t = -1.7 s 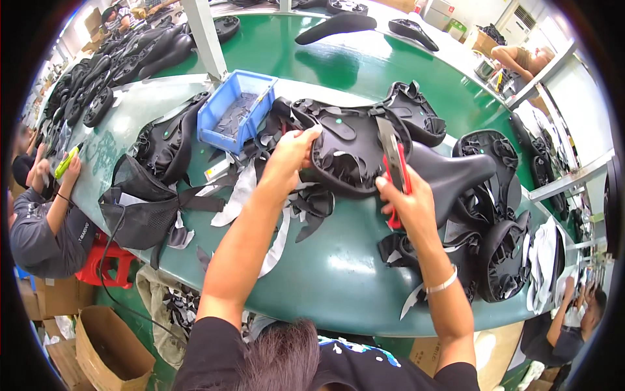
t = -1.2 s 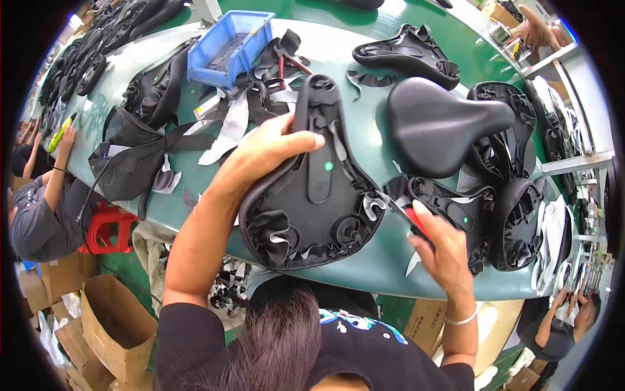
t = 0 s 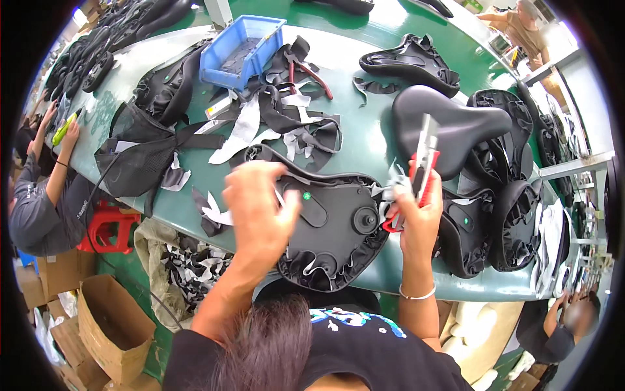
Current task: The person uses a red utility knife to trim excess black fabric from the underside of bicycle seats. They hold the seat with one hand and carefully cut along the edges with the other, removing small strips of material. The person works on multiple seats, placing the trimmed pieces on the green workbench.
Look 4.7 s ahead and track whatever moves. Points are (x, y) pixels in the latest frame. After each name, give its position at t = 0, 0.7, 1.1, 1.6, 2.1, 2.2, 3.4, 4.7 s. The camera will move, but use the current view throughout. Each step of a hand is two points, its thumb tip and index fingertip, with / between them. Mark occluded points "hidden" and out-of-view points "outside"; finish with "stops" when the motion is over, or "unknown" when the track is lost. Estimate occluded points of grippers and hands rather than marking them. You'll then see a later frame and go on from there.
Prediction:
red utility knife: (418, 174) (393, 246) (385, 221) (387, 218) (398, 215) (401, 225) (434, 221) (415, 203)
black bicycle seat: (320, 225) (329, 225) (328, 196) (313, 181) (328, 218) (330, 215) outside hidden
black bicycle seat: (413, 65) (413, 65) (413, 65) (413, 65) (413, 65) (413, 65) (413, 65) (332, 181)
black and white fabric strip: (395, 186) (353, 203) (288, 114) (331, 128) (239, 169) (256, 168) (357, 222) hidden
left hand: (299, 198)/(281, 171) (349, 185)/(353, 197) (286, 100)/(300, 114) (310, 89)/(310, 109) (148, 106)/(155, 143) (193, 122)/(197, 143) (394, 147)/(394, 140) (345, 130)/(346, 126)
right hand: (397, 191)/(409, 161) (400, 271)/(400, 237) (385, 240)/(394, 204) (396, 238)/(396, 202) (418, 242)/(404, 209) (419, 249)/(409, 215) (413, 226)/(430, 215) (420, 221)/(401, 194)

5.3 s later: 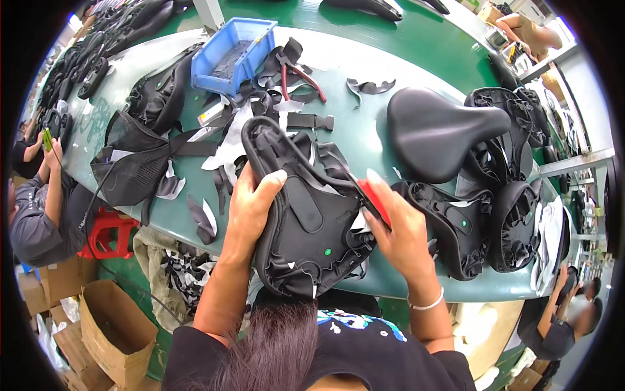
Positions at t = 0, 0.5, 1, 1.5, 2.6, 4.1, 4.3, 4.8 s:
red utility knife: (369, 198) (411, 209) (386, 246) (386, 211) (410, 188) (393, 241) (395, 271) (388, 217)
black bicycle seat: (308, 215) (318, 221) (330, 214) (316, 205) (346, 199) (321, 255) (330, 249) (319, 223)
black fabric strip: hidden (345, 196) (320, 197) (334, 139) (336, 142) (318, 206) (235, 156) (312, 199)
left hand: (278, 175)/(278, 163) (362, 210)/(344, 209) (292, 150)/(298, 168) (330, 116)/(339, 134) (334, 142)/(329, 143) (336, 172)/(330, 196) (223, 117)/(240, 140) (320, 199)/(300, 187)
right hand: (378, 213)/(388, 177) (397, 239)/(412, 196) (387, 269)/(397, 234) (390, 238)/(395, 201) (424, 212)/(414, 181) (407, 272)/(406, 237) (392, 298)/(403, 261) (388, 244)/(396, 207)

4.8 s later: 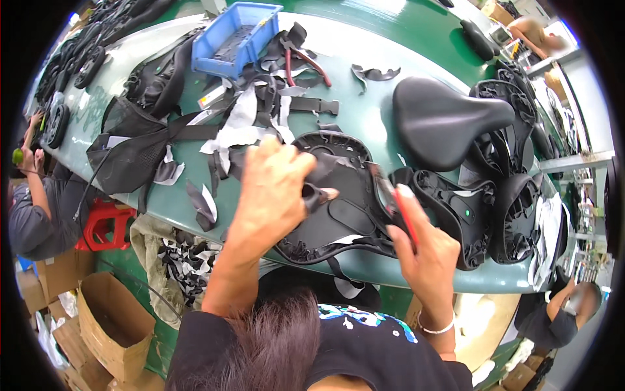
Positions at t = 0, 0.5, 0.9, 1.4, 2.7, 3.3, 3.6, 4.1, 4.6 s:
red utility knife: (395, 203) (392, 157) (441, 53) (213, 164) (273, 189) (270, 195) (247, 185) (246, 113) (450, 21)
red-handled pliers: (301, 64) (301, 64) (301, 64) (285, 54) (338, 185) (335, 196) (308, 131) (339, 73) (342, 76)
black bicycle seat: (332, 205) (327, 200) (378, 25) outside stops
black fabric strip: (317, 184) (284, 138) hidden hidden hidden hidden hidden hidden hidden
bunch of black and white fabric scraps: (242, 125) (227, 141) (220, 279) hidden hidden hidden hidden hidden hidden
left hand: (326, 183)/(305, 170) (286, 132)/(275, 97) (210, 281)/(230, 255) (222, 155)/(238, 152) (276, 202)/(284, 189) (272, 207)/(284, 194) (249, 190)/(262, 184) (238, 97)/(261, 85) (369, 118)/(365, 112)
right hand: (395, 231)/(404, 193) (380, 185)/(392, 172) (427, 47)/(423, 51) (266, 88)/(280, 80) (331, 199)/(338, 185) (320, 221)/(333, 224) (285, 149)/(299, 160) (299, 82)/(310, 65) (438, 10)/(441, 11)

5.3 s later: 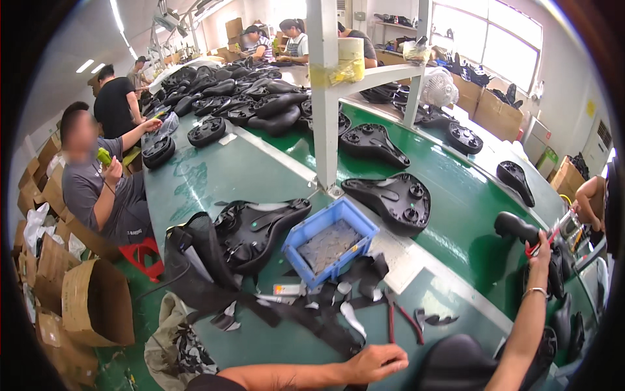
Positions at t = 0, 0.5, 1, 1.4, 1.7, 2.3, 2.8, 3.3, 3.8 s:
red utility knife: (543, 242) outside outside outside outside outside outside outside outside
black bicycle seat: (518, 231) (380, 380) outside outside outside outside outside outside (327, 382)
black fabric strip: hidden hidden hidden hidden outside outside outside outside (353, 386)
left hand: (403, 365)/(403, 359) (361, 327)/(383, 326) (329, 370)/(340, 355) (352, 377)/(359, 361) (327, 373)/(331, 362) outside outside outside outside/(349, 381)
right hand: (539, 231)/(540, 229) outside outside outside outside outside outside outside outside

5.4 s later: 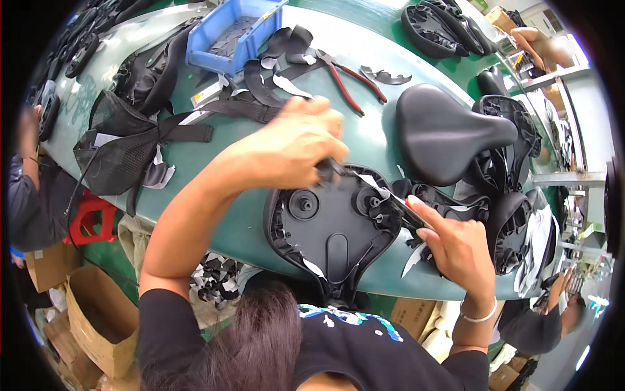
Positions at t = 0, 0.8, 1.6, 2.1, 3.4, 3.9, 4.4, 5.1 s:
red utility knife: (412, 212) (405, 227) (465, 27) (537, 75) (252, 147) (257, 149) (229, 174) (230, 156)
red-handled pliers: (348, 79) (348, 79) (348, 79) (348, 79) (354, 66) (334, 81) (305, 71) (295, 128)
black bicycle seat: (334, 227) (315, 223) outside stops
black bicycle seat: (432, 32) (432, 32) (413, 20) (385, 2) (355, 148) stops
black bicycle seat: (461, 24) (461, 24) (436, 13) (492, 40) hidden hidden (524, 136) (524, 136)
left hand: (324, 182)/(325, 165) (264, 128)/(256, 90) (389, 17)/(376, 24) (359, 15)/(353, 26) (247, 130)/(267, 133) (248, 130)/(270, 135) (221, 153)/(248, 159) (238, 160)/(248, 170)
right hand: (422, 234)/(413, 197) (371, 254)/(396, 225) (452, 35)/(463, 34) (530, 83)/(530, 72) (358, 78)/(365, 72) (344, 84)/(363, 77) (321, 80)/(328, 78) (301, 160)/(311, 137)

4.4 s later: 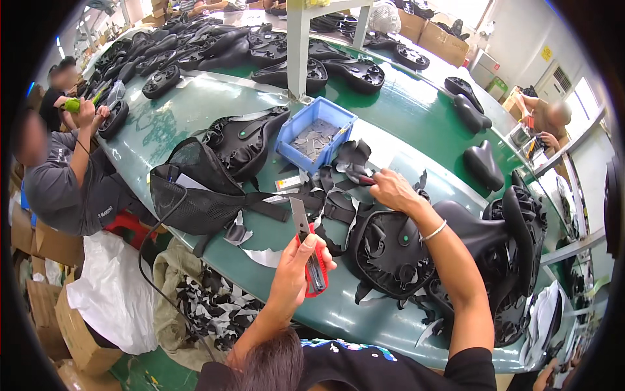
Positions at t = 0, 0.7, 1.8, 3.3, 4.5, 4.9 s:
red utility knife: (309, 249) (315, 238) (311, 246) (443, 101) (528, 335) (452, 305)
red-handled pliers: (361, 178) (361, 228) (359, 245) hidden (358, 179) (358, 179)
black bicycle seat: (393, 249) (393, 249) (393, 249) (393, 249) (393, 249) (376, 242)
black bicycle seat: (483, 165) (483, 165) (483, 165) (457, 146) (469, 232) (462, 233)
black bicycle seat: (471, 114) (471, 114) (471, 114) (448, 95) (536, 293) (543, 291)
left hand: (309, 234)/(322, 242) (324, 242)/(324, 250) (320, 246)/(320, 258) (444, 143)/(439, 153) (430, 223)/(409, 235) (384, 220)/(373, 204)
right hand: (373, 188)/(377, 186) (362, 250)/(371, 236) (351, 263)/(363, 260) (441, 92)/(445, 95) (544, 327)/(546, 320) (442, 312)/(451, 293)

